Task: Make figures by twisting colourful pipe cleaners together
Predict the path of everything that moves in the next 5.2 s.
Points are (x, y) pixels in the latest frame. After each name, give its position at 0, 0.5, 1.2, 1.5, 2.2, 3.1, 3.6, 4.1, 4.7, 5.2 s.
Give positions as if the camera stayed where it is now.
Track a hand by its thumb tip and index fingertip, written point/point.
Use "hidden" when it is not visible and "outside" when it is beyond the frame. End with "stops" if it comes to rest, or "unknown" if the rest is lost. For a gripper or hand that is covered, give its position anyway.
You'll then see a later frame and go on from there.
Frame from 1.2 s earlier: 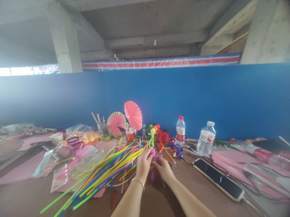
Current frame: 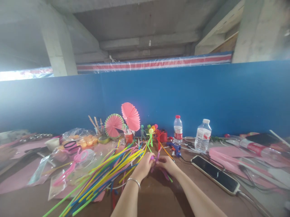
purple pipe cleaner figure: (155, 160) (157, 158) (157, 160) (156, 160) (157, 157) (161, 150) (161, 152) (149, 150) (154, 151) (156, 154)
long purple pipe cleaner: hidden hidden hidden hidden (140, 137) (161, 170) (159, 179) (173, 170) hidden hidden
bunch of colourful pipe cleaners: (105, 176) (103, 176) (110, 173) (111, 174) (117, 171) (109, 172) stops
left hand: (153, 160)/(157, 157) (137, 156)/(137, 148) (127, 151)/(128, 149) (109, 159)/(110, 161) (132, 140)/(133, 140) (162, 154)/(163, 155) (162, 157)/(163, 160) (153, 154)/(148, 152) (151, 151)/(153, 152) (155, 159)/(155, 156)
right hand: (156, 162)/(155, 163) (158, 158)/(157, 159) (157, 159)/(157, 163) (157, 159)/(157, 163) (158, 158)/(157, 159) (161, 154)/(162, 150) (162, 152)/(161, 153) (171, 142)/(168, 140) (158, 151)/(156, 150) (162, 150)/(159, 148)

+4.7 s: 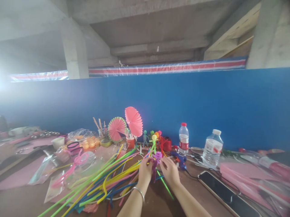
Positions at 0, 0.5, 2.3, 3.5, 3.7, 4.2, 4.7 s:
long purple pipe cleaner: hidden hidden hidden (214, 214) (210, 208) (196, 189) (186, 181)
left hand: (153, 160)/(155, 162) (157, 169)/(157, 166) (159, 162)/(158, 159) (159, 161)/(158, 166) (159, 159)/(160, 166) (156, 159)/(158, 165) unknown
right hand: (161, 162)/(158, 160) (165, 160)/(162, 158) (162, 162)/(158, 161) (215, 186)/(217, 171) (207, 197)/(208, 199) (171, 169)/(168, 170) (168, 167)/(166, 168)

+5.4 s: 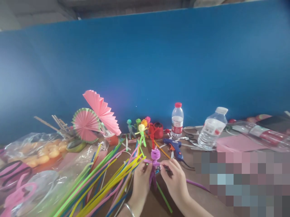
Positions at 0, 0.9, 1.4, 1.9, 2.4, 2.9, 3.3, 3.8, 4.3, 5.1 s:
purple pipe cleaner figure: (155, 163) (158, 167) (157, 166) (157, 166) (156, 169) (156, 171) (156, 170) (156, 168) (149, 161) (156, 165)
left hand: (152, 163)/(154, 166) (156, 164)/(157, 163) (156, 166)/(157, 163) (156, 166)/(157, 165) (156, 168)/(155, 170) (157, 170)/(154, 167) (157, 168)/(154, 167) (158, 168)/(152, 169) (150, 163)/(146, 162) (155, 167)/(156, 163)
right hand: (163, 166)/(161, 167) (162, 167)/(160, 168) (161, 168)/(159, 169) (161, 169)/(159, 170) (161, 170)/(158, 173) (160, 173)/(156, 172) (161, 172)/(155, 168) (161, 172)/(158, 171) (162, 168)/(161, 169) (162, 168)/(159, 164)

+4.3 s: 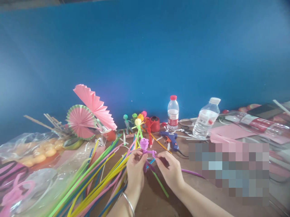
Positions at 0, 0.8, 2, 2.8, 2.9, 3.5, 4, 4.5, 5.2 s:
purple pipe cleaner figure: (145, 153) (152, 156) (154, 162) (153, 165) (153, 164) (154, 165) (152, 165) (146, 176) (146, 179)
left hand: (146, 154)/(142, 154) (151, 158)/(152, 154) (153, 159)/(154, 155) (152, 159)/(154, 156) (152, 159)/(154, 156) (152, 158)/(154, 158) (151, 155)/(155, 154) (154, 162)/(158, 165) (156, 162)/(155, 165)
right hand: (157, 158)/(157, 159) (158, 159)/(155, 155) (157, 160)/(154, 157) (157, 160)/(152, 154) (157, 159)/(153, 155) (157, 158)/(155, 161) (157, 159)/(153, 158) (154, 165)/(150, 162) (157, 163)/(154, 164)

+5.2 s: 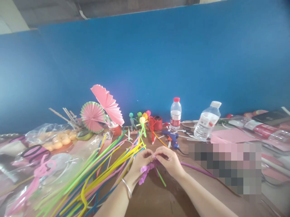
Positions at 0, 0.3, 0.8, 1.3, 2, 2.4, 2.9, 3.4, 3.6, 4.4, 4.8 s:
purple pipe cleaner figure: (147, 168) (150, 168) (156, 166) (155, 161) (147, 163) (151, 171) (147, 167) (149, 165) (149, 165) (151, 170) (151, 166)
long purple pipe cleaner: (184, 165) (183, 164) (182, 165) (182, 166) (197, 171) (189, 156) (195, 162) (175, 152) (184, 157) (184, 160) (183, 167)
left hand: (156, 155)/(155, 158) (155, 157)/(155, 155) (153, 155)/(155, 155) (155, 154)/(156, 154) (152, 152)/(153, 155) (151, 155)/(153, 160) (151, 155)/(152, 160) (148, 152)/(149, 157) (150, 152)/(152, 157) (154, 156)/(155, 162) (150, 155)/(153, 159)
right hand: (157, 156)/(155, 156) (158, 154)/(156, 155) (156, 152)/(155, 154) (157, 152)/(156, 153) (158, 153)/(158, 157) (159, 153)/(157, 156) (159, 152)/(159, 156) (154, 159)/(152, 164) (157, 158)/(158, 163) (159, 157)/(159, 161) (156, 158)/(154, 161)

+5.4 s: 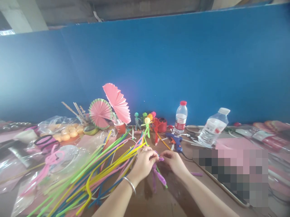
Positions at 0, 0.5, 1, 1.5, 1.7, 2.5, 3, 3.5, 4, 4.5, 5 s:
purple pipe cleaner figure: (156, 168) (156, 169) (155, 160) (156, 159) (156, 157) (155, 153) (152, 152) (155, 153) (155, 153) (154, 155) (153, 154)
long purple pipe cleaner: (194, 174) (187, 172) (188, 174) (186, 164) (183, 161) (166, 153) (184, 158) (163, 155) (181, 156) (173, 145) (166, 135)
left hand: (159, 157)/(158, 161) (155, 156)/(157, 161) (153, 153)/(155, 152) (154, 153)/(155, 152) (156, 155)/(156, 154) (158, 155)/(159, 153) (160, 155)/(159, 154) (159, 154)/(157, 153) (161, 155)/(162, 151) (160, 155)/(159, 157) (161, 156)/(160, 154)
right hand: (161, 158)/(160, 159) (161, 159)/(158, 162) (160, 160)/(157, 162) (160, 157)/(158, 154) (160, 156)/(159, 156) (163, 154)/(163, 154) (162, 153)/(161, 157) (161, 153)/(162, 158) (161, 154)/(164, 157) (162, 156)/(163, 157) (162, 157)/(162, 153)

